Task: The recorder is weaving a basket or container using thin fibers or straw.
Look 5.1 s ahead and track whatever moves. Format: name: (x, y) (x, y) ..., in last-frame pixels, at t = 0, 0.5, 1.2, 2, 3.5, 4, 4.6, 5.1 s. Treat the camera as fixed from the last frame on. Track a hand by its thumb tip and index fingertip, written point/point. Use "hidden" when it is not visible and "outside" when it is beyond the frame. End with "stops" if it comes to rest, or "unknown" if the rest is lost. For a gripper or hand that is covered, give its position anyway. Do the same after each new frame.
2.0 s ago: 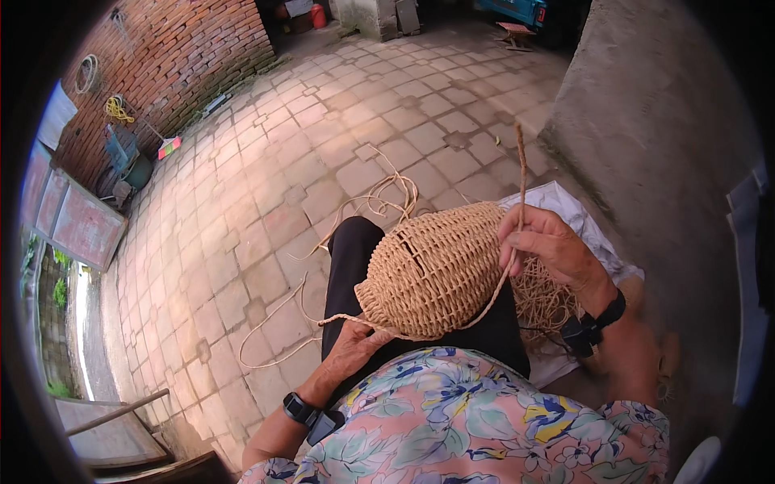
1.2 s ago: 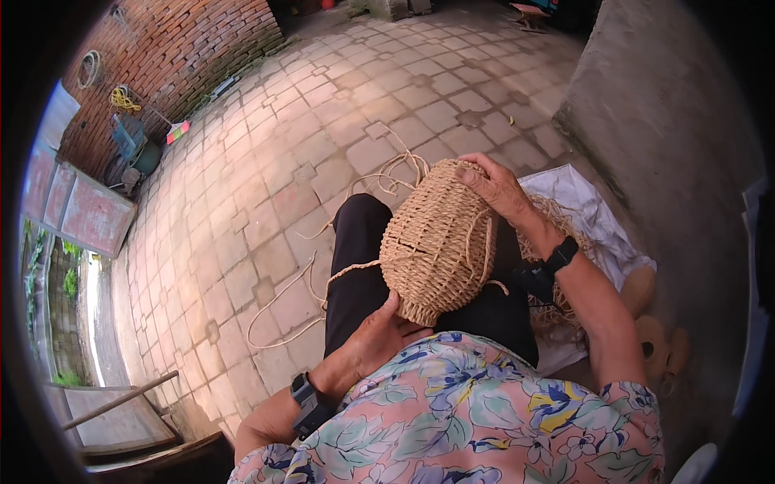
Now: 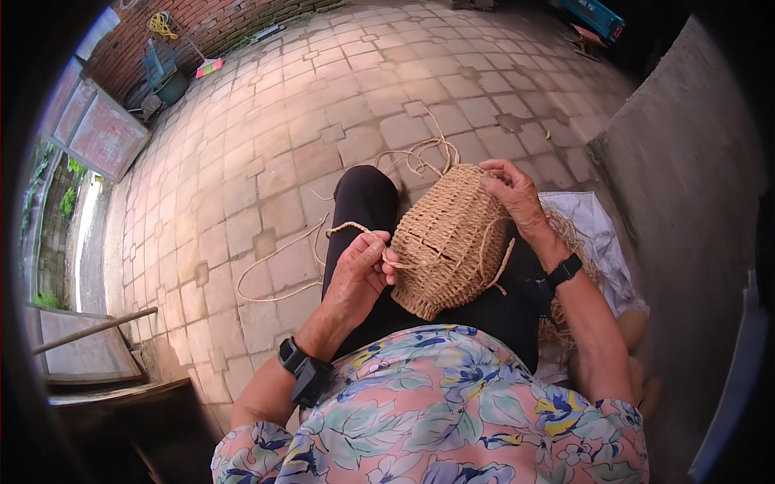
woven straw basket: (451, 240) (463, 234) (464, 236) (463, 234) (461, 221) (458, 223) stops
twisted straw weaving cord: (363, 230) (388, 232) (386, 235) (397, 225) (383, 221) (383, 221) (373, 236) (371, 284)
left hand: (374, 241)/(388, 236) (403, 245)/(412, 245) (393, 247)/(402, 249) (423, 244)/(415, 246) (421, 241)/(424, 250) (419, 241)/(420, 246) (402, 226)/(400, 233) (357, 337)/(371, 349)
right hand: (482, 182)/(480, 170) (486, 175)/(489, 160) (489, 176)/(491, 161) (489, 177)/(493, 160) (499, 181)/(502, 163) (489, 155)/(494, 154) (492, 158)/(496, 156) (504, 160)/(504, 157)

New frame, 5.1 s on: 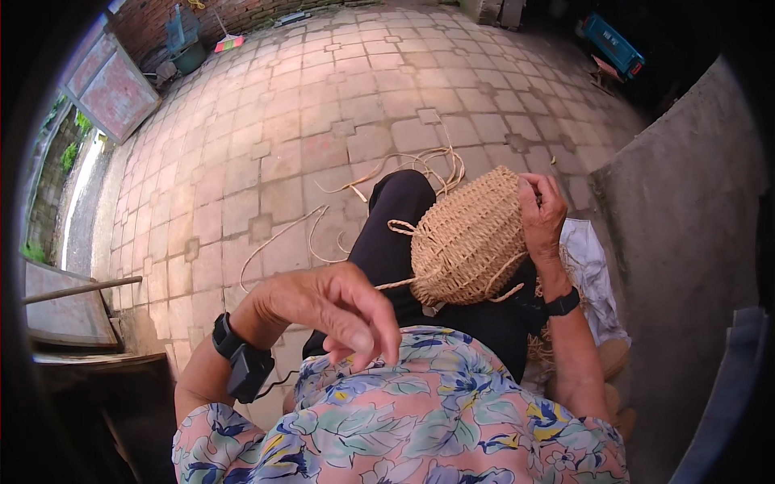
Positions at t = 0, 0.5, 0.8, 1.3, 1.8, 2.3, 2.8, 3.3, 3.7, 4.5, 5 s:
twisted straw weaving cord: (394, 284) (408, 240) (405, 227) (408, 193) (407, 218) (423, 219) (414, 209) (420, 213) (427, 251) (413, 191) (411, 192)
left hand: (382, 337)/(389, 350) (422, 244)/(419, 237) (414, 241)/(408, 248) (393, 207)/(391, 204) (404, 219)/(413, 223) (426, 222)/(422, 225) (422, 227)/(422, 227) (424, 228)/(422, 230) (421, 230)/(419, 229) (411, 179)/(407, 182) (410, 176)/(405, 183)
right hand: (524, 182)/(524, 179) (525, 181)/(523, 177) (526, 180)/(526, 177) (528, 181)/(527, 179) (501, 172)/(507, 163) (508, 174)/(514, 160) (506, 175)/(512, 159) (508, 175)/(512, 160) (509, 168)/(510, 155) (492, 166)/(499, 158) (495, 169)/(501, 160)

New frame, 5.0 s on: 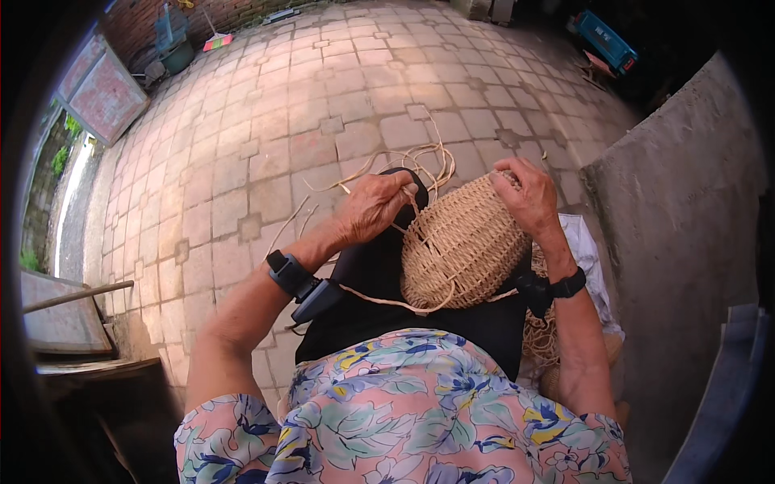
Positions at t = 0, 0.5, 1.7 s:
twisted straw weaving cord: (412, 202) (411, 235) (360, 197)
left hand: (411, 186)/(405, 193) (406, 228)/(409, 240) (311, 169)/(309, 168)

